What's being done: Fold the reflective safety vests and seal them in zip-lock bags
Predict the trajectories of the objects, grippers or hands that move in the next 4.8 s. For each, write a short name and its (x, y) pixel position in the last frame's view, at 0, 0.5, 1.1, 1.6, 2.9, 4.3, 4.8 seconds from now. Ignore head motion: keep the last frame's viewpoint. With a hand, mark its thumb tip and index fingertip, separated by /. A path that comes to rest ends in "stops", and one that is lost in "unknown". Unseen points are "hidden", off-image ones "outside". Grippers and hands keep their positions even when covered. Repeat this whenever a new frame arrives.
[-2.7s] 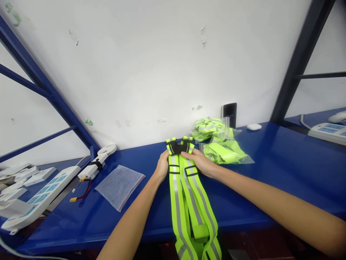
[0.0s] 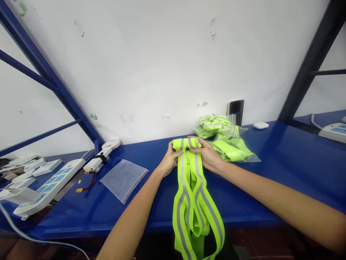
neon yellow reflective strap vest: (194, 191) (193, 191) (189, 190) (191, 180) (193, 168) (184, 151) (188, 145)
left hand: (183, 151)/(180, 143) (179, 149)/(173, 137) (182, 152)/(178, 143) (183, 146)/(182, 140) (187, 151)/(184, 143) (178, 156)/(176, 138) (192, 157)/(174, 132)
right hand: (190, 150)/(189, 138) (191, 148)/(194, 133) (194, 144)/(190, 140) (193, 149)/(190, 144) (200, 134)/(195, 134) (189, 155)/(186, 139) (194, 151)/(191, 137)

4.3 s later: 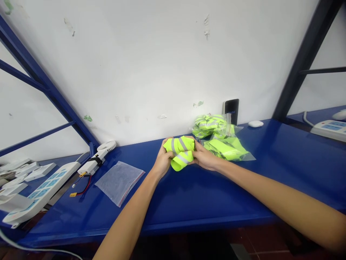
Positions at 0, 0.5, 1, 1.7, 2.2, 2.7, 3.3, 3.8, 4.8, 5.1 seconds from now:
neon yellow reflective strap vest: (180, 151) (184, 145) (181, 150) (184, 156) (183, 161) (181, 158) (184, 153) stops
clear zip-lock bag: (119, 183) (119, 183) (119, 183) (119, 183) (119, 183) (141, 160) (151, 159) (152, 160) (156, 162) (155, 161)
left hand: (174, 156)/(172, 139) (188, 157)/(170, 133) (179, 147)/(175, 146) (176, 149)/(177, 151) (152, 179)/(157, 164) (160, 156)/(161, 152) (169, 153)/(168, 158) (187, 167)/(181, 144) (177, 174)/(175, 147) (176, 177)/(175, 154)

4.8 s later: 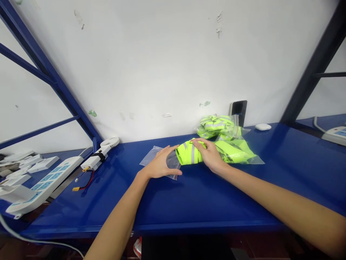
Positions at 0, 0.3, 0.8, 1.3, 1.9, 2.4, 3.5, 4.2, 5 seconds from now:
neon yellow reflective strap vest: (190, 153) (189, 154) (190, 153) (191, 151) (191, 152) (188, 154) (181, 152) (174, 152) (176, 153)
clear zip-lock bag: (160, 161) (159, 160) (157, 156) (161, 150) (170, 155) (169, 158) (165, 152) (162, 151) (165, 151)
left hand: (181, 174)/(180, 146) (180, 177)/(179, 153) (179, 168)/(178, 156) (179, 161)/(177, 144) (189, 167)/(186, 143) (192, 166)/(185, 142) (180, 163)/(178, 140) (175, 162)/(173, 139) (178, 166)/(177, 142)
right hand: (194, 141)/(190, 142) (194, 141)/(190, 143) (195, 141)/(191, 143) (196, 140)/(193, 141) (196, 141)/(192, 142) (194, 142)/(188, 144) (187, 155)/(186, 144) (184, 173)/(173, 158) (185, 170)/(174, 158)

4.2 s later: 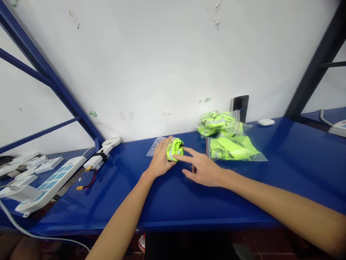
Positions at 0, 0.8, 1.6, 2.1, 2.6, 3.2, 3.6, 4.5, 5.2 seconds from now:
neon yellow reflective strap vest: (174, 149) (176, 151) (177, 153) (180, 158) (163, 153) (166, 152) (165, 162) (169, 164) (170, 169)
clear zip-lock bag: (162, 149) (164, 149) (166, 152) (169, 150) (167, 151) (168, 152) (169, 160) (173, 162) (173, 165)
left hand: (175, 160)/(172, 137) (179, 164)/(177, 139) (177, 164)/(179, 142) (186, 164)/(187, 146) (189, 163)/(195, 155) (193, 164)/(201, 153) (172, 128)/(175, 126) (183, 145)/(184, 151) (178, 137)/(178, 147)
right hand: (184, 170)/(173, 156) (185, 167)/(174, 156) (185, 161)/(175, 156) (186, 161)/(179, 161) (180, 173)/(188, 174) (182, 168)/(180, 167) (183, 161)/(175, 169) (181, 163)/(192, 163) (181, 155)/(187, 161)

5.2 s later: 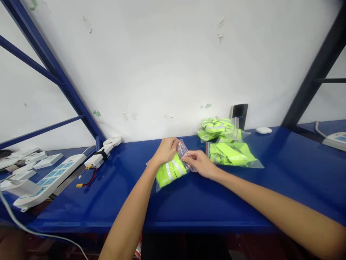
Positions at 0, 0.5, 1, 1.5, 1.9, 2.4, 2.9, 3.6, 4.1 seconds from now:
left hand: (179, 140)/(178, 150) (181, 143)/(181, 151) (188, 147)/(186, 153) (188, 148)/(186, 154) (188, 147)/(187, 153) (187, 150)/(186, 155) (187, 150)/(188, 154) (187, 154)/(186, 147) (189, 154)/(188, 146)
right hand: (182, 158)/(187, 164) (188, 152)/(185, 157) (188, 153)/(187, 156) (188, 153)/(187, 158) (188, 153)/(187, 158) (187, 153)/(187, 157) (187, 153)/(188, 157) (189, 155)/(188, 158) (189, 155)/(188, 158)

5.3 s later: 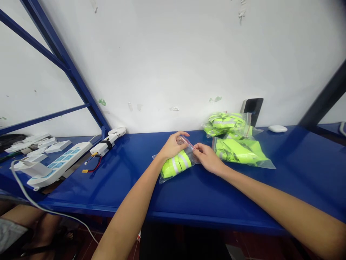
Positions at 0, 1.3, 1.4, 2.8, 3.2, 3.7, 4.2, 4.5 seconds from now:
left hand: (188, 146)/(190, 137) (184, 139)/(188, 134) (181, 137)/(183, 133) (180, 137)/(183, 134) (185, 141)/(188, 135) (186, 145)/(192, 140) stops

